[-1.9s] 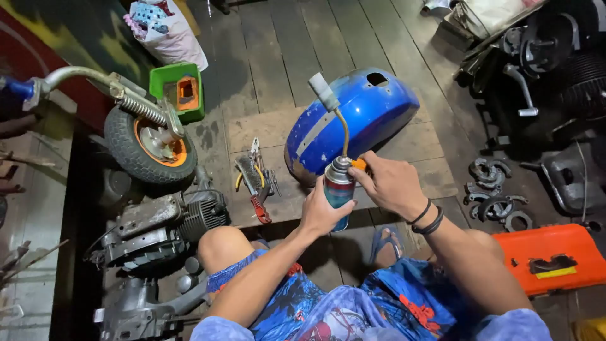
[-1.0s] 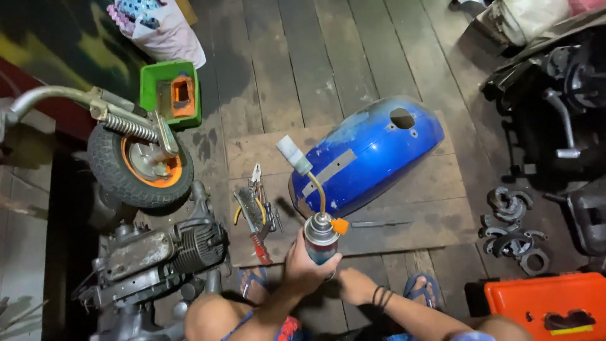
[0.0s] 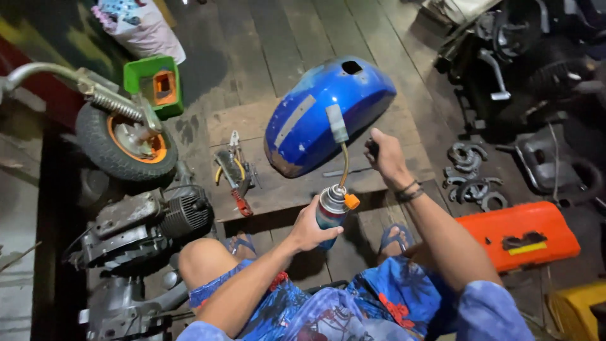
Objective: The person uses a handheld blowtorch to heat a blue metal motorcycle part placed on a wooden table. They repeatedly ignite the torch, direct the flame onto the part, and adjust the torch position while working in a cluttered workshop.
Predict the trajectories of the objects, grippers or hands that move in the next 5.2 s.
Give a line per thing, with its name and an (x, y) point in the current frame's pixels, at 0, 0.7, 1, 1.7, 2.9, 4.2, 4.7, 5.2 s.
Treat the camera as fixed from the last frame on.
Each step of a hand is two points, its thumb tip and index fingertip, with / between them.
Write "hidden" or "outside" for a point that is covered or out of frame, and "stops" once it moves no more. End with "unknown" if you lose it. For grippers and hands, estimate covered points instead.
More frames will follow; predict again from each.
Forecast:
gas canister blowtorch: (332, 210) (337, 215) (312, 183) (313, 181) (341, 221) (307, 228) (304, 227) (240, 195)
blue lighter: (373, 149) (369, 133) (352, 161) (339, 165) hidden (394, 163) stops
left hand: (342, 230)/(331, 201) (345, 235)/(338, 207) (326, 199)/(309, 177) (329, 199)/(311, 177) (348, 242)/(342, 212) (309, 245)/(306, 221) (314, 245)/(301, 214) (247, 217)/(235, 180)
right hand: (372, 132)/(369, 145) (377, 114)/(362, 133) (332, 168)/(336, 153) (323, 165)/(329, 156) (351, 120)/(354, 134) (334, 227)/(331, 209) (301, 240)/(306, 216) (343, 195)/(348, 181)

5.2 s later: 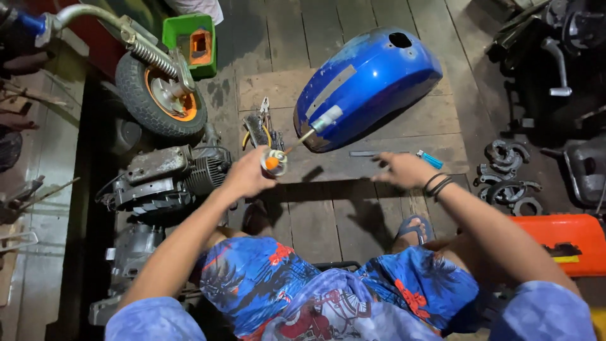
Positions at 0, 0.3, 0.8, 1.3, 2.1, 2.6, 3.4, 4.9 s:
low wooden table: (348, 123) (348, 123) (348, 123) (348, 123) (348, 123) (348, 123) (346, 120) (348, 110)
left hand: (275, 187)/(268, 149) (267, 178)/(261, 144) (269, 175)/(264, 144) (271, 173)/(263, 148) (262, 178)/(258, 154) (262, 179)/(259, 154) (263, 178)/(261, 153) (267, 173)/(265, 147)
right hand: (373, 181)/(380, 168) (403, 151)/(410, 139) (395, 152)/(401, 140) (393, 155)/(400, 144) (395, 154)/(398, 142) (384, 159)/(398, 164) (356, 165)/(347, 176) (363, 156)/(356, 170)

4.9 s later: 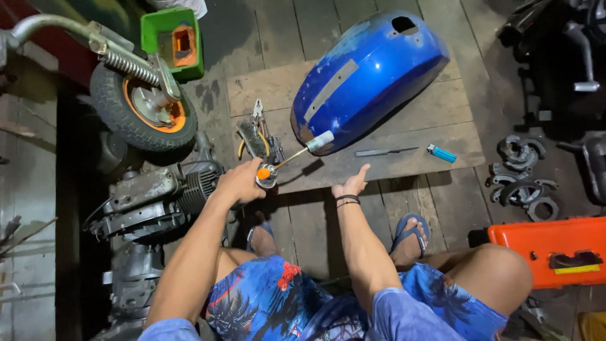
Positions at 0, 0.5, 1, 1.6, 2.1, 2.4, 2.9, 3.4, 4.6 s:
gas canister blowtorch: (264, 178) (264, 166) (276, 168) (292, 176) (314, 189) (317, 195) (321, 195) (329, 201) (346, 218)
low wooden table: (350, 117) (349, 105) (341, 106) (350, 114) stops
left hand: (265, 196)/(261, 166) (264, 183)/(259, 157) (278, 186)/(269, 159) (303, 190)/(286, 165) (320, 202)/(305, 178) (324, 210)/(310, 183) (327, 209)/(318, 180) (340, 212)/(327, 185) (358, 226)/(344, 197)
right hand: (368, 167)/(361, 179) (370, 152)/(363, 166) (362, 155)/(375, 165) (361, 169)/(365, 162) (331, 189)/(335, 172) (331, 191)/(344, 186) (335, 195)/(341, 189) (339, 195)/(349, 191) (354, 216)/(361, 183)

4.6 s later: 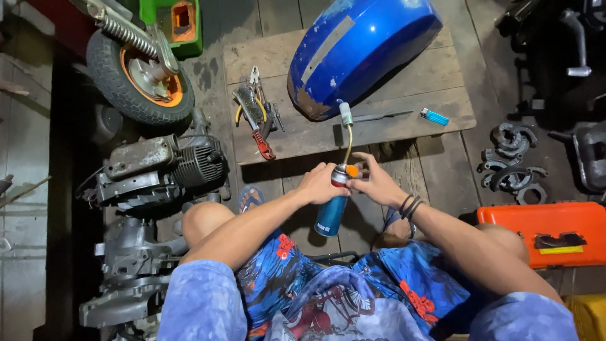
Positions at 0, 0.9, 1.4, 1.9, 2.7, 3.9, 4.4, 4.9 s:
gas canister blowtorch: (338, 189) (360, 191) (358, 195) (359, 195) (359, 182) (327, 126) (343, 148) (352, 176)
blue lighter: (436, 117) (436, 117) (436, 117) (436, 117) (436, 117) (427, 122) (430, 72) (403, 87)
left hand: (350, 196)/(338, 171) (355, 192)/(351, 174) (369, 187)/(366, 174) (363, 185)/(365, 175) (360, 171)/(368, 160) (337, 145)/(321, 114) (350, 168)/(337, 135) (356, 199)/(349, 166)
right hand: (346, 185)/(355, 155) (352, 187)/(358, 175) (351, 188)/(358, 174) (348, 190)/(355, 178) (352, 180)/(356, 162) (426, 135)/(429, 115) (438, 54)/(421, 70) (407, 70)/(400, 85)

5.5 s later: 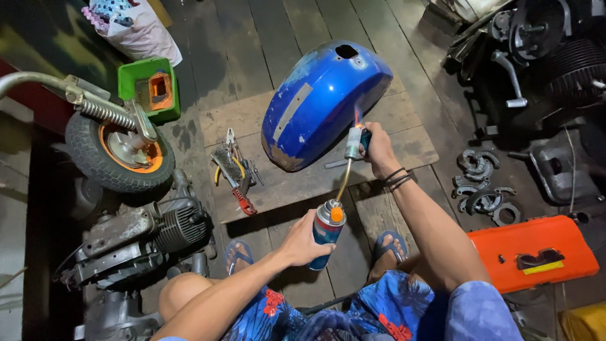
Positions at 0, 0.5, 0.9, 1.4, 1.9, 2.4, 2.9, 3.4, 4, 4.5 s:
gas canister blowtorch: (328, 226) (326, 226) (318, 221) (320, 227) (324, 234) (332, 238) (332, 238) (332, 238) (337, 235) (339, 234)
blue lighter: (365, 138) (380, 151) (388, 158) stops
left hand: (334, 249)/(324, 217) (332, 249)/(320, 219) (325, 242)/(311, 216) (327, 247)/(310, 224) (315, 245)/(306, 225) (335, 220)/(339, 216) (336, 221)/(336, 218) (335, 221)/(335, 220) (301, 228)/(301, 217) (282, 234)/(281, 216)
right hand: (366, 125)/(362, 136) (381, 149)/(383, 154) (387, 153)/(393, 140) (340, 223)/(340, 209) (315, 232)/(325, 219) (329, 234)/(334, 227) (329, 235)/(334, 224) (328, 237)/(335, 224) (325, 238)/(333, 220) (326, 236)/(335, 218)

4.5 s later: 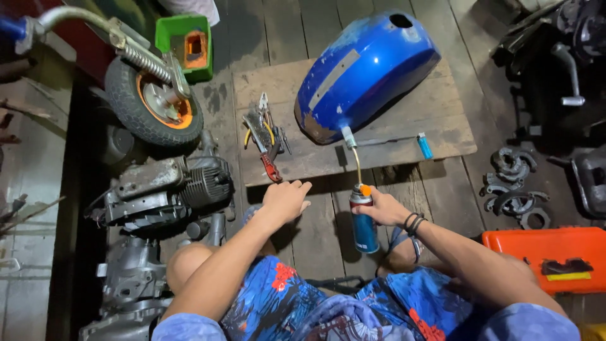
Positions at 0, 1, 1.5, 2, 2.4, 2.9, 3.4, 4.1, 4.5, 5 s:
gas canister blowtorch: (363, 211) (391, 193) (393, 193) (393, 193) (397, 191) (395, 193) (397, 190) (398, 191) (391, 196) (390, 196)
left hand: (307, 204)/(307, 186) (302, 193)/(297, 175) (302, 192)/(298, 173) (304, 193)/(298, 173) (306, 191)/(302, 172) (303, 190)/(300, 171) (304, 193)/(300, 173) (304, 192)/(299, 173) (304, 191)/(300, 172) (301, 191)/(293, 179)
right hand: (351, 211)/(360, 196) (380, 196)/(389, 178) (381, 197)/(389, 178) (380, 199)/(388, 180) (385, 194)/(394, 179) (383, 197)/(391, 182) (385, 194)/(393, 179) (387, 195)/(394, 180) (382, 202)/(386, 182) (381, 203)/(386, 184)

